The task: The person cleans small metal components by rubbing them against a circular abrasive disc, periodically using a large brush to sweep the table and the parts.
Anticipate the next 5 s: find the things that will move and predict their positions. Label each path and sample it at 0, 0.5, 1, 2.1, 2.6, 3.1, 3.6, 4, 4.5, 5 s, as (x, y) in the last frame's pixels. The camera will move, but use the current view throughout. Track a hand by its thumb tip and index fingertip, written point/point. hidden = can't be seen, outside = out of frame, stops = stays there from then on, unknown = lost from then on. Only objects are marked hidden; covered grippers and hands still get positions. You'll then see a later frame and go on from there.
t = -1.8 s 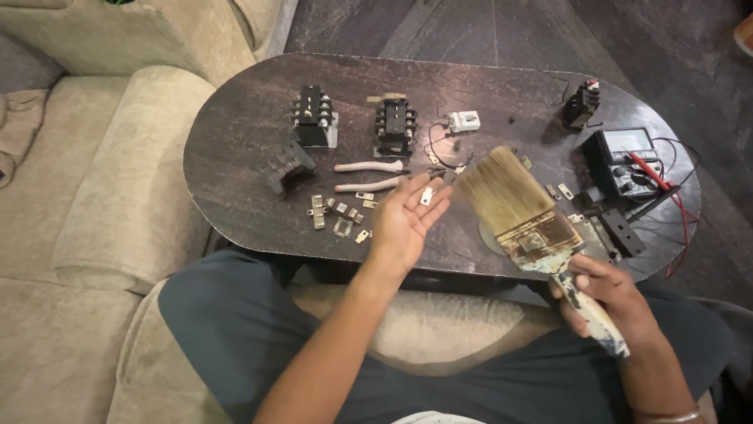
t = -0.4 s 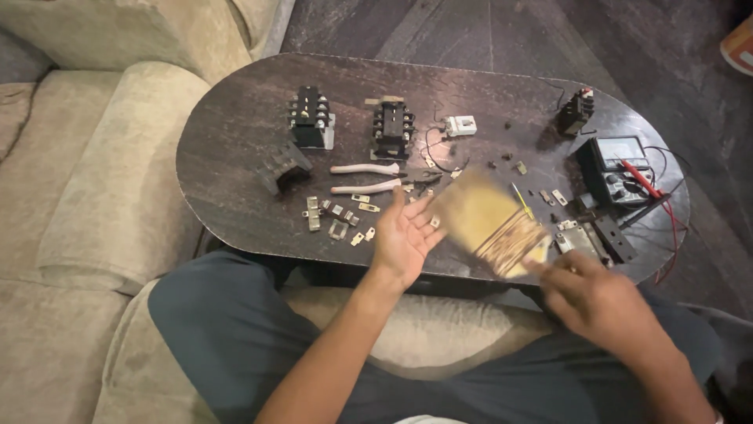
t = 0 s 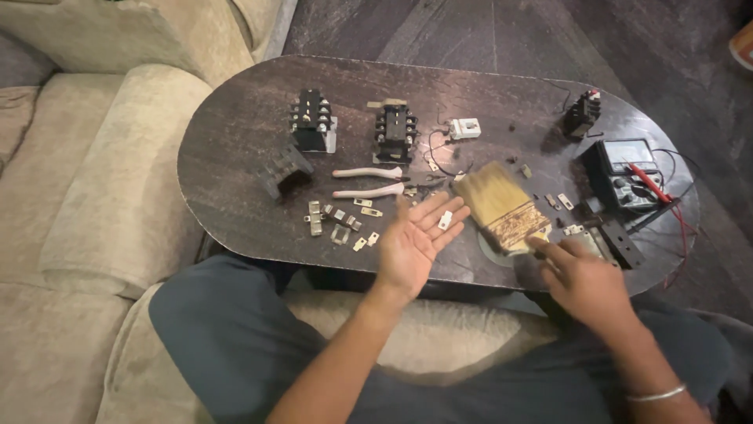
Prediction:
large paint brush: (515, 225) (509, 215) (509, 215) (509, 215) (506, 219) (562, 163) (578, 149) (601, 138) (597, 136) (587, 144)
small flat metal contact tab: (445, 220) (451, 230) hidden (351, 240) (352, 237) stops
left hand: (395, 200)/(446, 196) (402, 210)/(450, 205) (429, 238)/(453, 231) (349, 231)/(342, 233) (353, 228)/(348, 223) (388, 240)/(383, 236) (439, 241)/(435, 238) (525, 209)/(531, 201) (519, 161)/(533, 156) (521, 159)/(531, 157)
right hand: (543, 267)/(532, 239) (494, 245)/(497, 229) (464, 255)/(459, 236) (509, 247)/(540, 215) (509, 250)/(540, 202) (559, 193)/(591, 164) (585, 175)/(594, 161) (609, 163)/(609, 160) (602, 158)/(602, 159) (592, 166)/(598, 163)

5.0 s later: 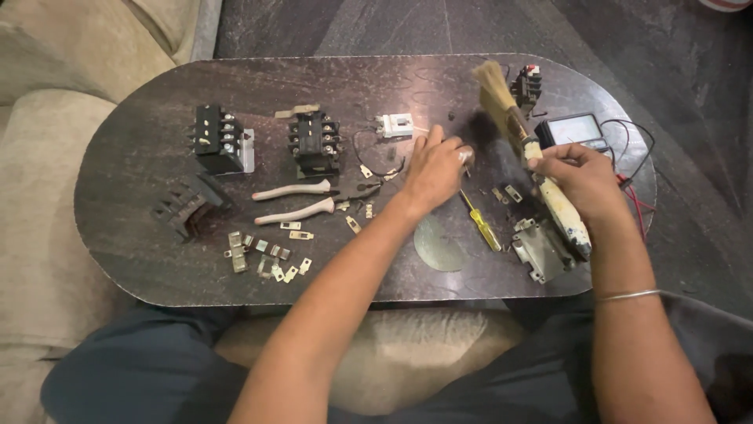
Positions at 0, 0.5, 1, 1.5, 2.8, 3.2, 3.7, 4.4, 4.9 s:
large paint brush: (525, 141) (501, 162) (499, 169) stops
small flat metal contact tab: hidden hidden (466, 172) (476, 180) (453, 243) (451, 238) (408, 252) (402, 250) (402, 249)
left hand: (458, 163)/(468, 159) (463, 175)/(461, 165) (466, 184)/(463, 175) (463, 181)/(462, 177) (425, 234)/(423, 227) (398, 260)/(397, 255) (393, 263)/(392, 253) (404, 266)/(395, 245) (392, 255)/(393, 245)
right hand: (533, 167)/(541, 161) (507, 194)/(528, 171) (479, 191)/(473, 175) (492, 187)/(488, 177) (463, 258)/(462, 241) (457, 249)/(461, 237) (427, 249)/(427, 238) (435, 256)/(450, 217) (438, 262)/(431, 244)

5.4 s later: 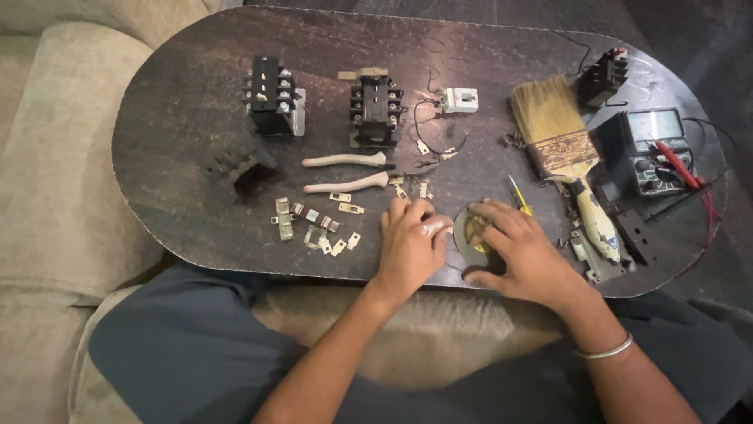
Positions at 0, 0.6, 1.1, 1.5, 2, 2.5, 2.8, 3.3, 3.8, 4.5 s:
grey abrasive disc with yellow label: (475, 238) (477, 248) (478, 244) (473, 254) (475, 246) (477, 246) (478, 244) (474, 256) (496, 236) (481, 244)
right hand: (470, 281)/(474, 238) (475, 279)/(463, 236) (474, 275)/(470, 225) (474, 287)/(465, 238) (476, 274)/(470, 224) (475, 272)/(470, 226) (472, 279)/(468, 234) (469, 284)/(465, 240) (490, 258)/(495, 205) (494, 234)/(495, 222)

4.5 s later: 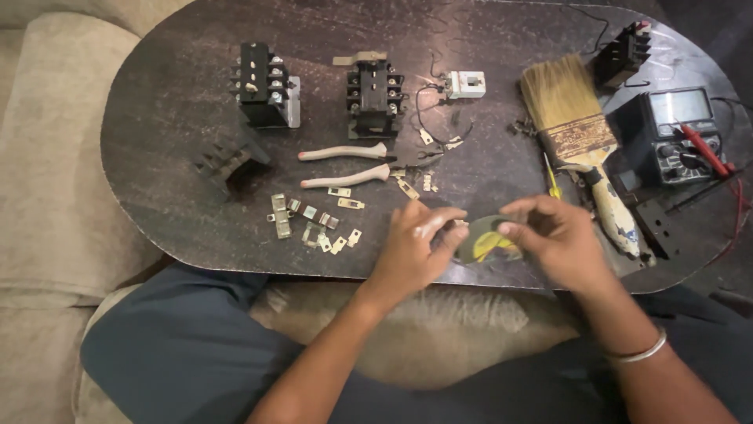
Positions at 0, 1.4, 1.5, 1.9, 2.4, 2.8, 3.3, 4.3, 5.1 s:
small flat metal contact tab: hidden (477, 226) (472, 223) (478, 240) (474, 248) (472, 249) hidden hidden hidden
grey abrasive disc with yellow label: (488, 241) (457, 238) (456, 239) (461, 243) (460, 239) (460, 235) (461, 238) (459, 249) (461, 241)
left hand: (461, 234)/(461, 218) (450, 238)/(440, 212) (452, 244)/(441, 214) (444, 247)/(460, 220) (464, 266)/(449, 217) (461, 267)/(452, 220) (459, 270)/(453, 221) (462, 283)/(452, 224) (462, 277)/(456, 218)
right hand: (502, 230)/(503, 216) (488, 230)/(487, 223) (485, 229)/(483, 222) (500, 242)/(486, 227) (482, 262)/(477, 244) (480, 261)/(475, 247) (481, 258)/(480, 247) (478, 251)/(487, 249) (481, 271)/(486, 262)

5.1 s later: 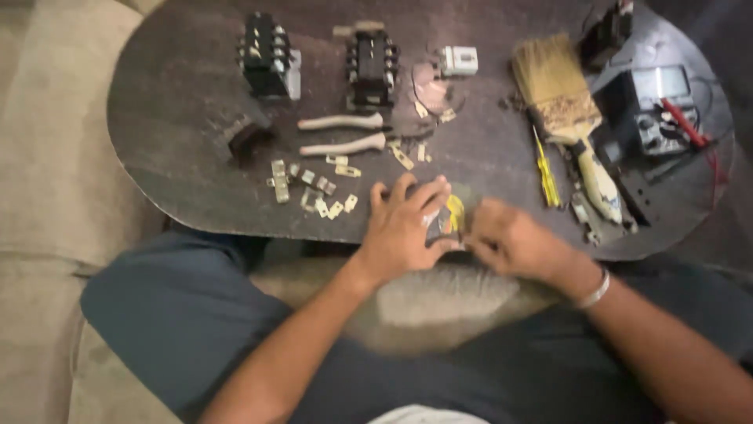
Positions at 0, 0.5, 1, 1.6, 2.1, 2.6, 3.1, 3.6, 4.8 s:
grey abrasive disc with yellow label: (453, 212) (455, 215) (455, 219) (457, 214) (456, 212) (458, 231) (462, 206) (460, 222) (458, 221)
right hand: (472, 241)/(477, 232) (480, 242)/(485, 235) (480, 237)/(483, 228) (484, 232)/(491, 228) (470, 245)/(475, 241) (475, 227)/(484, 225) (472, 242)/(482, 240) (472, 244)/(477, 243) (502, 215)/(496, 205)

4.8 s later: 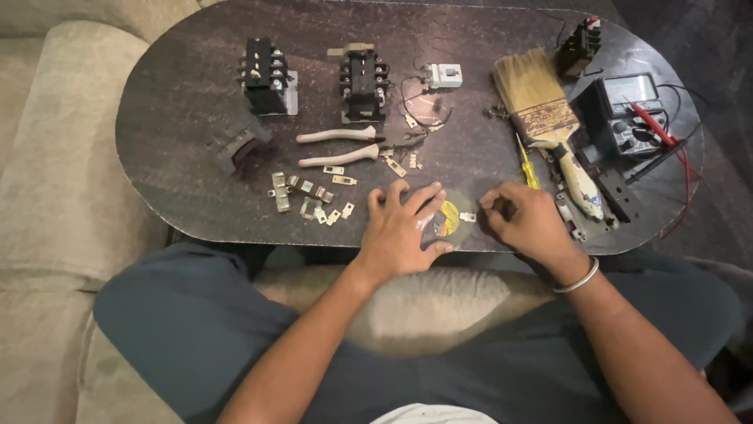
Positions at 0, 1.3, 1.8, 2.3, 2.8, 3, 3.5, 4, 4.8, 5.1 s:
small flat metal contact tab: (468, 217) (464, 215) (463, 211) (452, 206) (452, 205) (452, 205) (458, 205) (465, 205) (463, 196) (460, 191)
grey abrasive disc with yellow label: (449, 219) (452, 217) (455, 218) (500, 202) (479, 206) (480, 204) (496, 205) (489, 196) (488, 198) (478, 210)
left hand: (450, 250)/(442, 195) (458, 223)/(455, 216) (459, 220)/(454, 217) (454, 219)/(447, 220) (453, 215)/(452, 197) (453, 213)/(453, 200) (454, 209)/(452, 204) (461, 210)/(467, 205) (460, 202)/(468, 195) (458, 197)/(462, 188)
right hand: (491, 212)/(485, 203) (476, 217)/(470, 213) (451, 249)/(464, 191) (484, 209)/(503, 183) (475, 229)/(477, 192) (478, 225)/(483, 184) (489, 198)/(502, 186) (482, 187)/(498, 161) (483, 190)/(497, 165) (476, 198)/(490, 174)

